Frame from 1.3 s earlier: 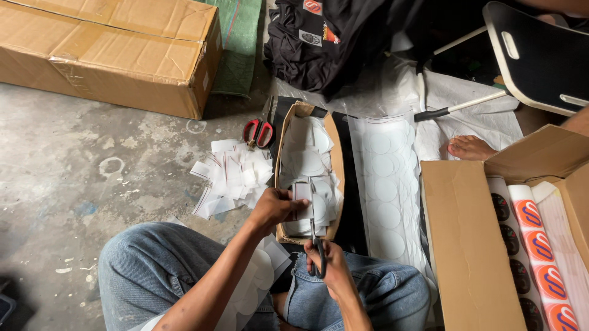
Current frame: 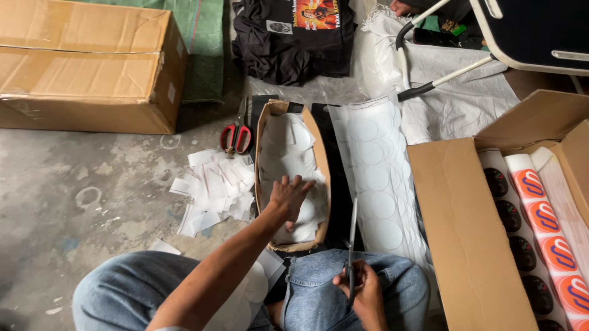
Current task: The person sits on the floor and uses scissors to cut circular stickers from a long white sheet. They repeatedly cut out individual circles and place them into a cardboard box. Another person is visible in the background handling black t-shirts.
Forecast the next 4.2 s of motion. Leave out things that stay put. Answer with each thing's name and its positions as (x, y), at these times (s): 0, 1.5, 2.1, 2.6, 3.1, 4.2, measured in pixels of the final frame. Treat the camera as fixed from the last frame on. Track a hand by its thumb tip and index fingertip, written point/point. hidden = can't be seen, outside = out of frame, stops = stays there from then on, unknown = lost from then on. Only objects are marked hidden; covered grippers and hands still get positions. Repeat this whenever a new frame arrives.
black-handled scissors: (352, 256) (356, 252) (354, 258) (317, 272) outside outside
long strip of round white stickers: (247, 290) (247, 290) outside outside (224, 320) (263, 318)
right hand: (337, 284)/(348, 275) (341, 276)/(351, 269) (329, 283)/(342, 273) (330, 282)/(326, 285) unknown

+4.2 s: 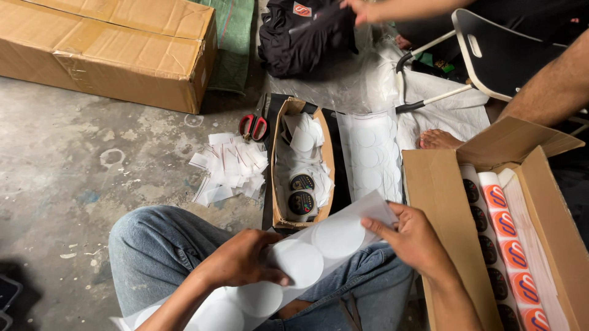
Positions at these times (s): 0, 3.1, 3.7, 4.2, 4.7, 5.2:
long strip of round white stickers: (271, 274) (232, 262) (231, 272) (215, 276) (210, 278) (220, 270)
left hand: (292, 288)/(276, 270) outside outside unknown
right hand: (365, 228)/(362, 221) (369, 200)/(365, 192) (376, 215)/(373, 205) (360, 223)/(358, 211) (357, 223)/(354, 212) (365, 222)/(362, 209)

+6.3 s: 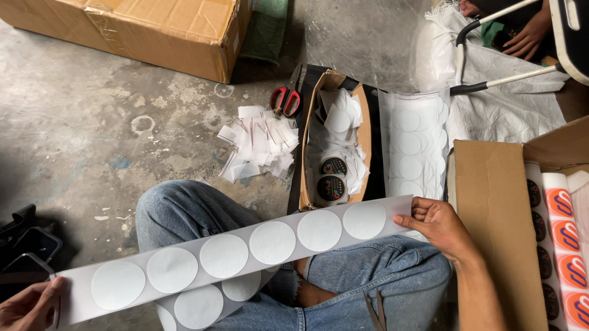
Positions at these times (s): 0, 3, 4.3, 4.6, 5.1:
black-handled scissors: (375, 313) (360, 290) (315, 218) (309, 210) (372, 195)
long strip of round white stickers: (236, 253) (250, 205) (206, 206) (201, 204) (237, 218)
left hand: (64, 284)/(69, 297) (267, 182)/(259, 199) (239, 181)/(209, 195) (233, 175)/(210, 192) (290, 197)/(279, 201)
right hand: (396, 226)/(394, 212) (365, 296)/(363, 303) (304, 234)/(303, 228) (290, 221)/(298, 225) (341, 217)/(349, 193)

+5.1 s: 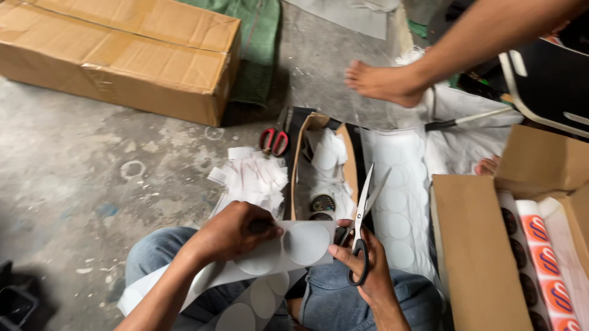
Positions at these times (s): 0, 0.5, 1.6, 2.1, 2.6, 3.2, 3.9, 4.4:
black-handled scissors: (361, 230) (393, 218) (345, 263) (343, 260) (341, 258) (361, 227) (393, 266) (336, 272)
long strip of round white stickers: (230, 262) (242, 264) (246, 244) (243, 240) (240, 240) (224, 252) (232, 249) (247, 249)
left hand: (282, 238)/(271, 243) (307, 239)/(287, 244) (318, 210)/(292, 213) (316, 206)/(295, 211) (320, 212)/(297, 213) (327, 222)/(305, 223) (308, 226)/(285, 222) (322, 229)/(294, 221)
right hand: (332, 255)/(339, 229) (367, 241)/(376, 223) (356, 291)/(329, 279) (331, 287)/(332, 280) (342, 274)/(328, 271) (338, 248)/(345, 236) (393, 291)/(375, 270) (345, 301)/(324, 291)

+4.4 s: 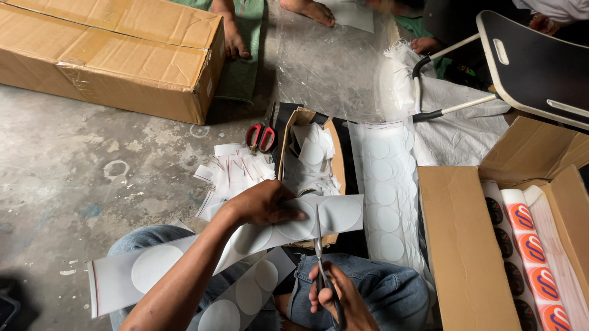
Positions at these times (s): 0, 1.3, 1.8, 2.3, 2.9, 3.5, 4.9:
black-handled scissors: (321, 267) (321, 257) (319, 248) (330, 232) (380, 210) (326, 272) (322, 251)
long strip of round white stickers: (230, 246) (233, 240) (233, 229) (236, 229) (264, 216) (267, 212) (270, 218)
left hand: (306, 224)/(278, 217) (307, 226)/(279, 214) (303, 217)/(282, 212) (304, 215)/(287, 215) (298, 213)/(278, 212) (300, 208)/(284, 208) (309, 218)/(280, 207)
right hand: (328, 295)/(311, 286) (318, 280)/(311, 272) (312, 262)/(310, 259) (318, 248)/(319, 240) (360, 220)/(367, 210) (332, 306)/(313, 287) (317, 265)/(313, 269)

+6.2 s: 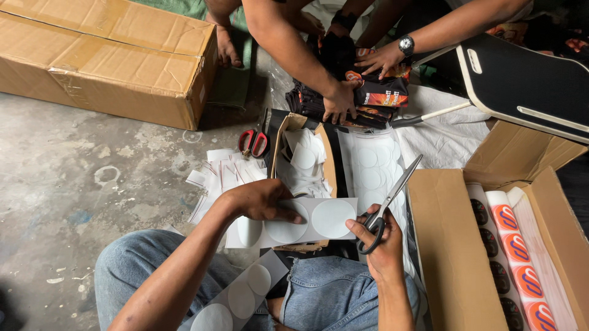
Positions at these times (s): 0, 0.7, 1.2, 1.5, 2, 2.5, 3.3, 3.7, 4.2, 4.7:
black-handled scissors: (385, 207) (363, 269) (325, 253) (325, 252) (324, 252) (320, 250) (353, 208) (390, 211) (404, 213) (404, 212)
long strip of round white stickers: (281, 225) (279, 203) (288, 215) (287, 214) (286, 214) (266, 219) (280, 228) (299, 225) (312, 223) (315, 223)
left hand: (301, 228)/(282, 225) (298, 202)/(279, 203) (311, 215)/(290, 213) (311, 214)/(289, 211) (311, 214)/(286, 209) (306, 219)/(280, 212) (310, 230)/(289, 225) (302, 235)/(294, 231) (295, 238)/(288, 232) (289, 240)/(280, 230)
right hand: (351, 229)/(368, 217) (357, 293)/(343, 270) (334, 282)/(312, 267) (331, 278)/(312, 266) (328, 274)/(313, 268) (327, 276)/(310, 267) (325, 228)/(337, 218) (355, 233)/(373, 220) (368, 233)/(387, 219) (370, 233)/(387, 220)

